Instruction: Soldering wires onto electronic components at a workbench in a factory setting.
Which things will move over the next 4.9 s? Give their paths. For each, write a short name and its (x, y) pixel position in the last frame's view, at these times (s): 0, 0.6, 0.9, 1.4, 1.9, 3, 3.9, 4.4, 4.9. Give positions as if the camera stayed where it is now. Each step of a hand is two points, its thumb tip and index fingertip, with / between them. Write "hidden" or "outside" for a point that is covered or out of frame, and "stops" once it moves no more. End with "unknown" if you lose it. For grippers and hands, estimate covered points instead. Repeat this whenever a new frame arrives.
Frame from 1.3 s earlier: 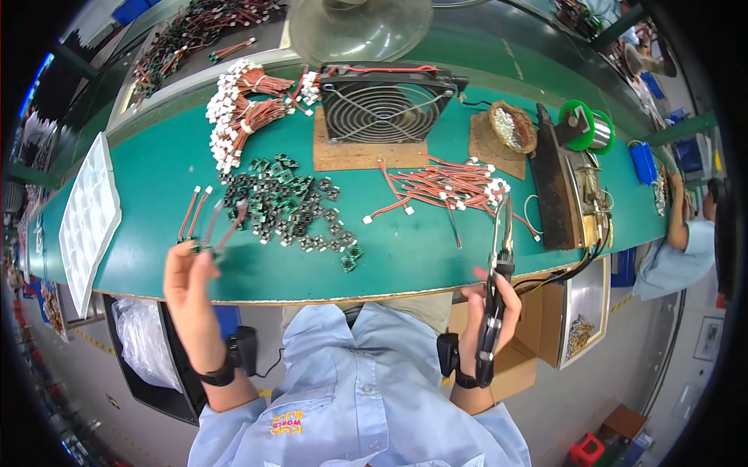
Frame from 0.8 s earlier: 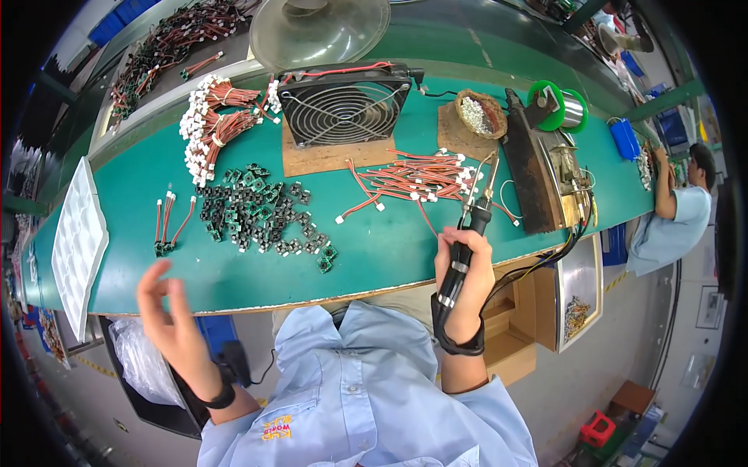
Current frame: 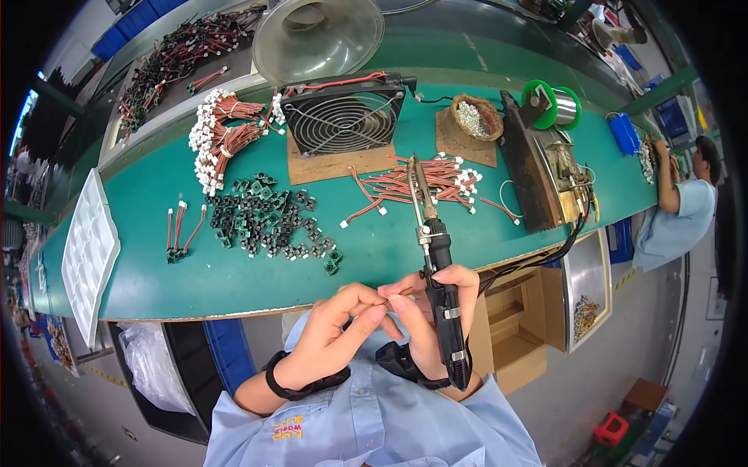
black soldering iron: (441, 269) (410, 289) (415, 288) (439, 267) (423, 276) (402, 284) stops
small green circuit board: (333, 262) (333, 262) (333, 262) (350, 277) (369, 327) (355, 330) (357, 331) stops
red wire with white connector: (387, 304) (371, 315) (376, 313) (402, 293) (387, 323) (380, 331) (382, 331) stops
left hand: (383, 313)/(387, 312) (362, 328)/(361, 321) (355, 320)/(354, 312) (344, 287)/(340, 275) (359, 326)/(364, 309) (342, 324)/(356, 312) (343, 328)/(356, 313) stops
right hand: (387, 303)/(431, 273) (382, 323)/(402, 306) (387, 323)/(405, 304) (405, 299)/(434, 277) (384, 330)/(421, 301) (364, 336)/(393, 315) stops

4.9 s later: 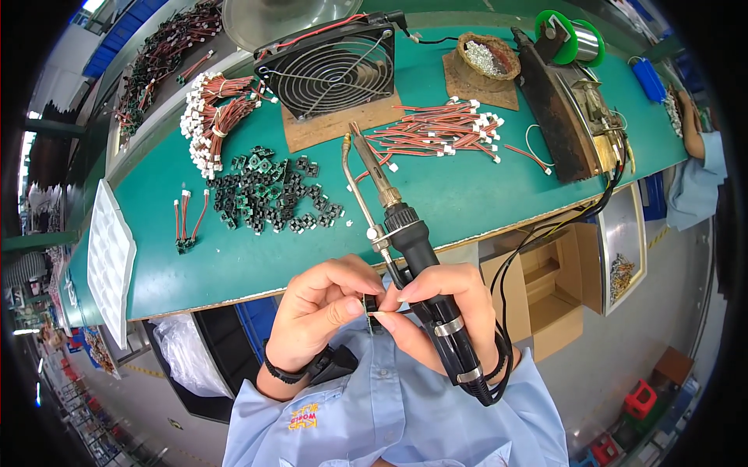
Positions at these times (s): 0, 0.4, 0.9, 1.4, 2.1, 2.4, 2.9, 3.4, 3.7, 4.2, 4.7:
black soldering iron: (417, 253) (413, 255) (411, 256) (407, 257) (484, 278) (434, 324) (432, 322) (436, 320) (434, 321) (436, 325) (461, 325)
small green circuit board: (370, 312) (371, 312) (370, 312) (373, 318) (350, 269) (341, 255) (344, 255) (344, 255) (342, 255) (341, 257) (344, 262)
red wire with white connector: (400, 311) (399, 312) (387, 315) (395, 315) (386, 236) (364, 219) (366, 221) (367, 222) (365, 221) (364, 223) (373, 226)
left hand: (357, 310)/(369, 291) (359, 309)/(371, 290) (353, 311)/(367, 294) (357, 316)/(365, 298) (349, 266)/(336, 256) (339, 256)/(322, 248) (341, 258)/(323, 254) stops
right hand: (384, 315)/(411, 290) (386, 317)/(411, 288) (382, 317)/(402, 294) (381, 321)/(406, 295) (440, 304)/(472, 264) (428, 361)/(438, 332) (424, 357)/(432, 332) (427, 354)/(434, 332) (426, 355)/(432, 334) (430, 363)/(441, 333) (446, 355)/(466, 330)

